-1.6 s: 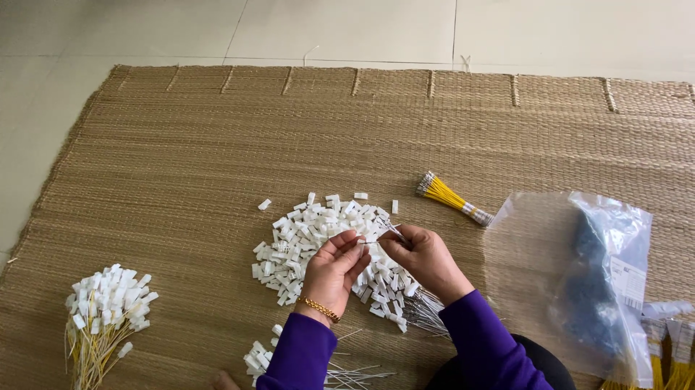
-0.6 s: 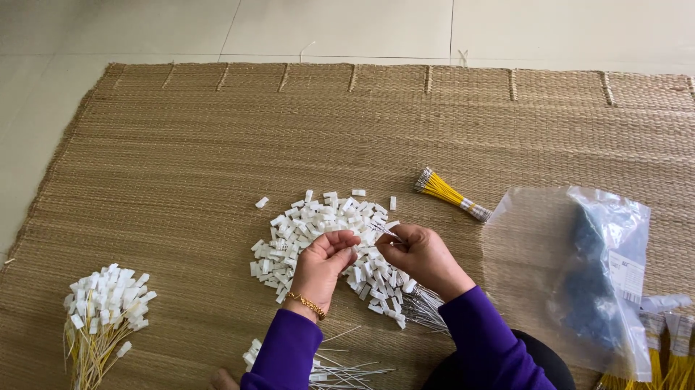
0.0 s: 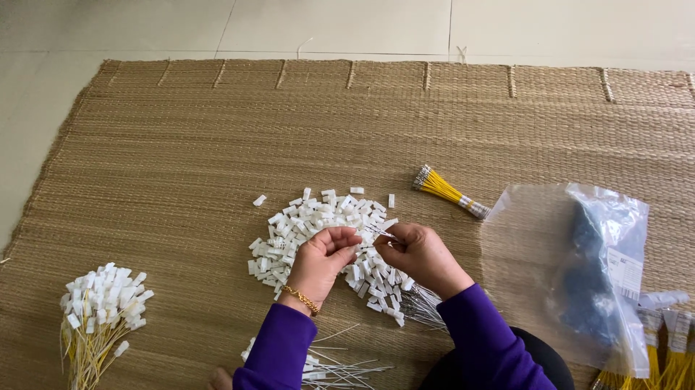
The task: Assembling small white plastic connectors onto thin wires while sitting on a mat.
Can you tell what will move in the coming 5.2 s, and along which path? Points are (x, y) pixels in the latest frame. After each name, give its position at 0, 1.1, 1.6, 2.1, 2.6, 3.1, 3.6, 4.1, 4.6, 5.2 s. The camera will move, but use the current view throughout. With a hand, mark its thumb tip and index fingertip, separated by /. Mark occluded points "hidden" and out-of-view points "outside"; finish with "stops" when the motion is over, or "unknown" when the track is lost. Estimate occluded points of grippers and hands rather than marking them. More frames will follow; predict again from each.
small bunch of thin white wires: (384, 233) (381, 238) (379, 236) (404, 212) (395, 205) (387, 223) (374, 233) (392, 226) stops
white plastic connector: (356, 241) (358, 238) (357, 240) (331, 299) hidden hidden hidden hidden hidden hidden
left hand: (356, 249)/(353, 231) (355, 248)/(352, 231) (356, 245)/(350, 231) (332, 295)/(333, 282) (385, 321)/(390, 306) (382, 276)/(383, 272) (352, 233)/(357, 236) (356, 242)/(350, 224) (350, 237)/(355, 219) (349, 231)/(342, 223)
right hand: (379, 253)/(381, 249) (376, 256)/(378, 250) (375, 255)/(377, 249) (396, 223)/(388, 229) (396, 217)/(400, 228) (387, 234)/(386, 236) (382, 247)/(383, 244) (382, 245)/(384, 242) (384, 245)/(383, 240) (381, 244)/(384, 235)

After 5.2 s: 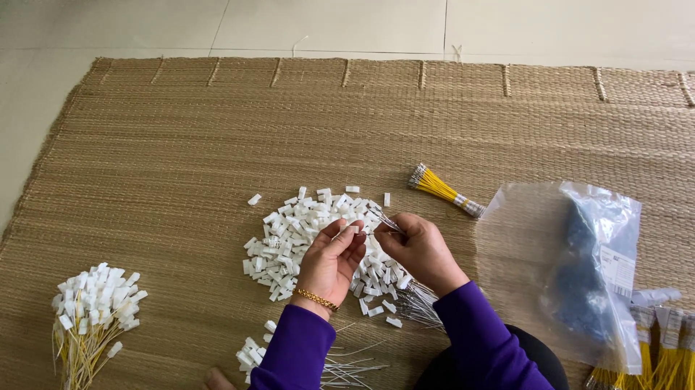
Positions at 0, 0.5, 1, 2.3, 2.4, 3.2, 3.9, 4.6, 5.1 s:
small bunch of thin white wires: (388, 222) (388, 221) (385, 225) (381, 232) (380, 231) (388, 216) (376, 232) (390, 225) (388, 229)
left hand: (347, 229)/(340, 221) (352, 230)/(345, 222) (353, 236)/(346, 229) (354, 236)/(349, 234) (354, 236)/(348, 235) (373, 318)/(376, 317) (345, 236)/(350, 230) (344, 234)/(347, 223) (330, 230)/(335, 224)
right hand: (379, 242)/(382, 233) (380, 240)/(382, 232) (379, 241)/(379, 233) (376, 247)/(378, 241) (374, 247)/(379, 241) (387, 223)/(389, 230) (382, 240)/(380, 239) (379, 241)/(378, 237) (377, 243)/(379, 244)

